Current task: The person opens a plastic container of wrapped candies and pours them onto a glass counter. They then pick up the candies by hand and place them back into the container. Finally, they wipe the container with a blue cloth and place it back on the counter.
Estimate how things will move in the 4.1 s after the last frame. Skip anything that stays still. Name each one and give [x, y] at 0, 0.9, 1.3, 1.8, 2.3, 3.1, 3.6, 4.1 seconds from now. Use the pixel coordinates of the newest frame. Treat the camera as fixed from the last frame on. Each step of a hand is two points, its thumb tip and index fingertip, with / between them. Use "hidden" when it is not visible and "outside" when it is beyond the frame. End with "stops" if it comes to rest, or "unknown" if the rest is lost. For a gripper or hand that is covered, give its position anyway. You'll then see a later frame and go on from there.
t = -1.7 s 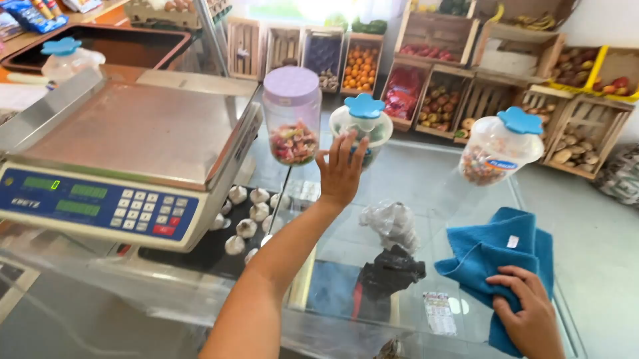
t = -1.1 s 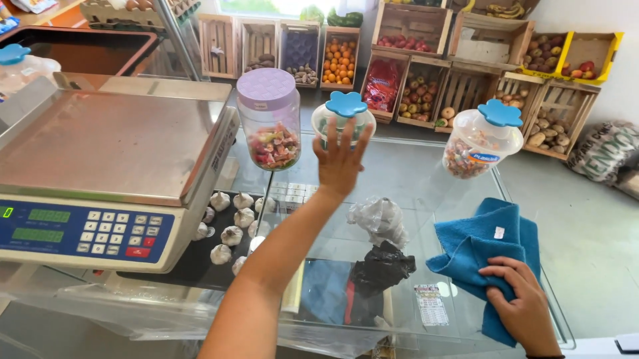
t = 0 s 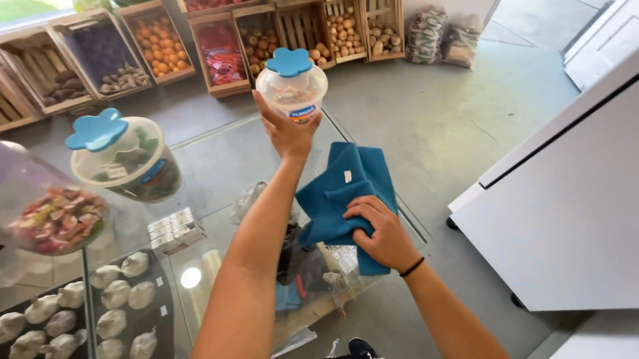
clear plastic tub with blue label: [292, 104] [230, 287] [187, 323] [169, 288] [162, 262] [57, 307] outside outside
clear lid with blue flower handle: [291, 72] [249, 261] [226, 287] [215, 247] [229, 216] [232, 212] [255, 184] [252, 181]
blue cloth: [349, 202] [357, 223] [337, 285] stops
bunch of colorful wrapped candies: [293, 108] [232, 289] [192, 320] [188, 285] [212, 263] [190, 262] stops
left hand: [323, 116]/[251, 92] [268, 308]/[183, 273] [236, 329]/[165, 306] [178, 319]/[150, 253] [163, 267]/[173, 227] [82, 349]/[58, 258] outside outside
right hand: [359, 228]/[345, 217] [316, 244]/[324, 195] [297, 274]/[261, 204] [234, 263]/[208, 221] [243, 234]/[222, 191] [247, 234]/[223, 184] [261, 198]/[247, 155] [353, 253]/[324, 211]

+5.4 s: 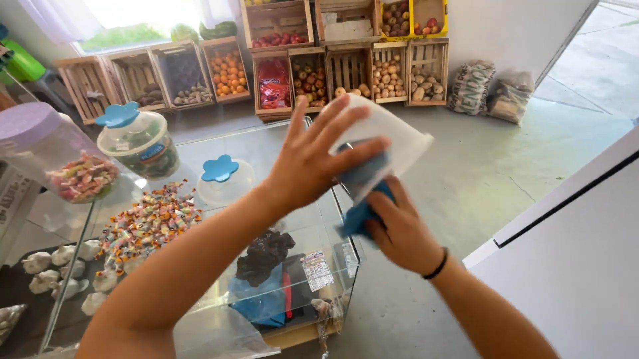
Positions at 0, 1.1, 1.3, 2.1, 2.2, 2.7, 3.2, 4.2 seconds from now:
clear plastic tub with blue label: [379, 148] [419, 189] [390, 187] outside outside outside [23, 299] [56, 296]
blue cloth: [363, 199] [421, 218] [397, 218] [246, 222] [239, 223] [91, 244] stops
left hand: [360, 163]/[386, 142] [410, 206]/[437, 194] [372, 192]/[410, 193] outside outside [40, 339]/outside [39, 349]/outside [74, 335]/outside
right hand: [365, 217]/[359, 192] [421, 186]/[426, 158] [411, 197]/[395, 166] [290, 240]/[278, 234] [279, 225]/[287, 229] [166, 247]/[147, 233] [130, 236]/[125, 235] outside

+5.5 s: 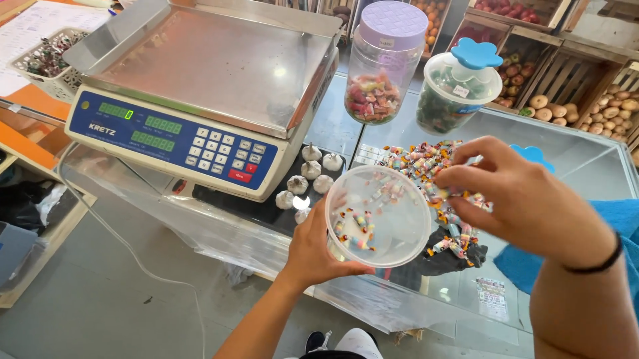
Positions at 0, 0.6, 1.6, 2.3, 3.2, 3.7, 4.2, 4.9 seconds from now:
clear plastic tub with blue label: [375, 218] [376, 216] [375, 218] [348, 203] [349, 204] [375, 217] [335, 191] [338, 194]
left hand: [372, 271]/[332, 192] [377, 272]/[340, 189] [372, 274]/[338, 190] [366, 261]/[308, 182] [367, 263]/[311, 183] [370, 274]/[341, 192] [359, 245]/[299, 178] [358, 252]/[301, 180]
right hand: [455, 204]/[444, 187] [424, 189]/[406, 167] [407, 202]/[399, 184] [418, 237]/[385, 203] [390, 227]/[377, 205] [405, 193]/[400, 191] [424, 186]/[409, 167] [380, 199]/[373, 179]

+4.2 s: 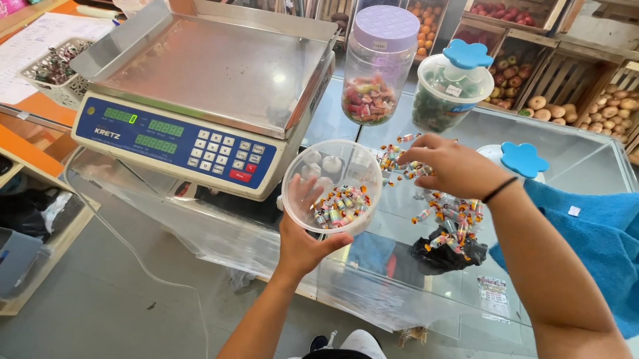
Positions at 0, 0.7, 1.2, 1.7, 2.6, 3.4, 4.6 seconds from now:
clear plastic tub with blue label: [332, 189] [336, 192] [356, 204] [361, 205] [351, 200] [352, 200] [359, 202]
left hand: [356, 241]/[298, 178] [356, 248]/[299, 180] [366, 259]/[317, 184] [368, 259]/[322, 185] [366, 255]/[311, 182] [366, 254]/[312, 183] [372, 255]/[322, 185]
right hand: [420, 184]/[405, 166] [378, 199]/[371, 179] [404, 142]/[400, 141] [405, 153]/[404, 115] [406, 180]/[396, 170] [406, 169]/[399, 166] [419, 156]/[403, 151]

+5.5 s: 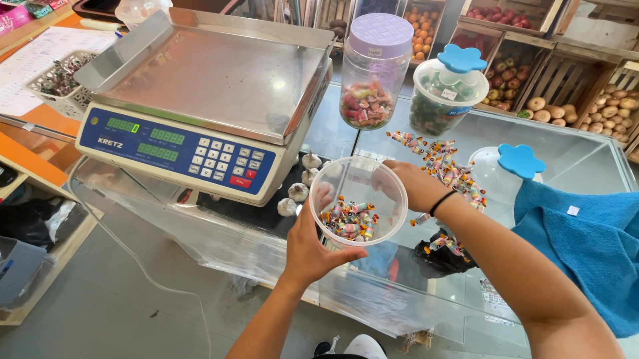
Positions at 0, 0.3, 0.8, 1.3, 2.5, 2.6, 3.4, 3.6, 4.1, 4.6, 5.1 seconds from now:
right hand: [383, 193]/[377, 187] [396, 149]/[394, 141] [418, 187]/[403, 178] [397, 204]/[400, 192] [406, 184]/[385, 175] [418, 195]/[398, 185] [456, 229]/[442, 226] [450, 217]/[436, 212] [417, 183]/[403, 177] [422, 180]/[410, 151] [462, 169]/[460, 161]

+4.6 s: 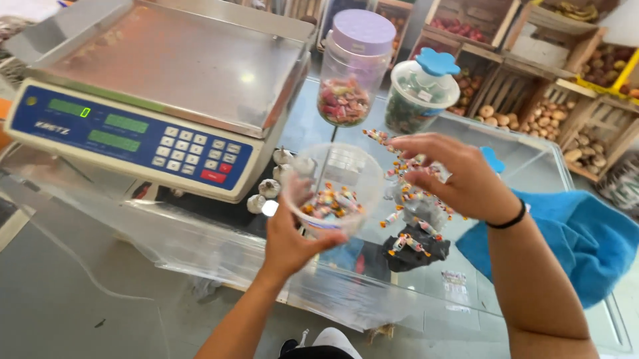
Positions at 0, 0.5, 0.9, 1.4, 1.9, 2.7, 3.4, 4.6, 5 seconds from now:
clear plastic tub with blue label: [333, 191] [338, 191] [347, 190] stops
left hand: [347, 241]/[295, 179] [357, 243]/[298, 176] [360, 240]/[306, 174] [363, 239]/[308, 175] [361, 241]/[305, 174] [360, 240]/[302, 174] [360, 237]/[302, 175] [363, 238]/[307, 174] [364, 241]/[307, 175]
right hand: [405, 177]/[394, 147] [434, 167]/[433, 159] [429, 246]/[415, 198] [393, 247]/[386, 225] [395, 221]/[391, 219] [396, 172]/[385, 147] [397, 206]/[395, 199] [366, 179]/[363, 176] [365, 197]/[357, 177]

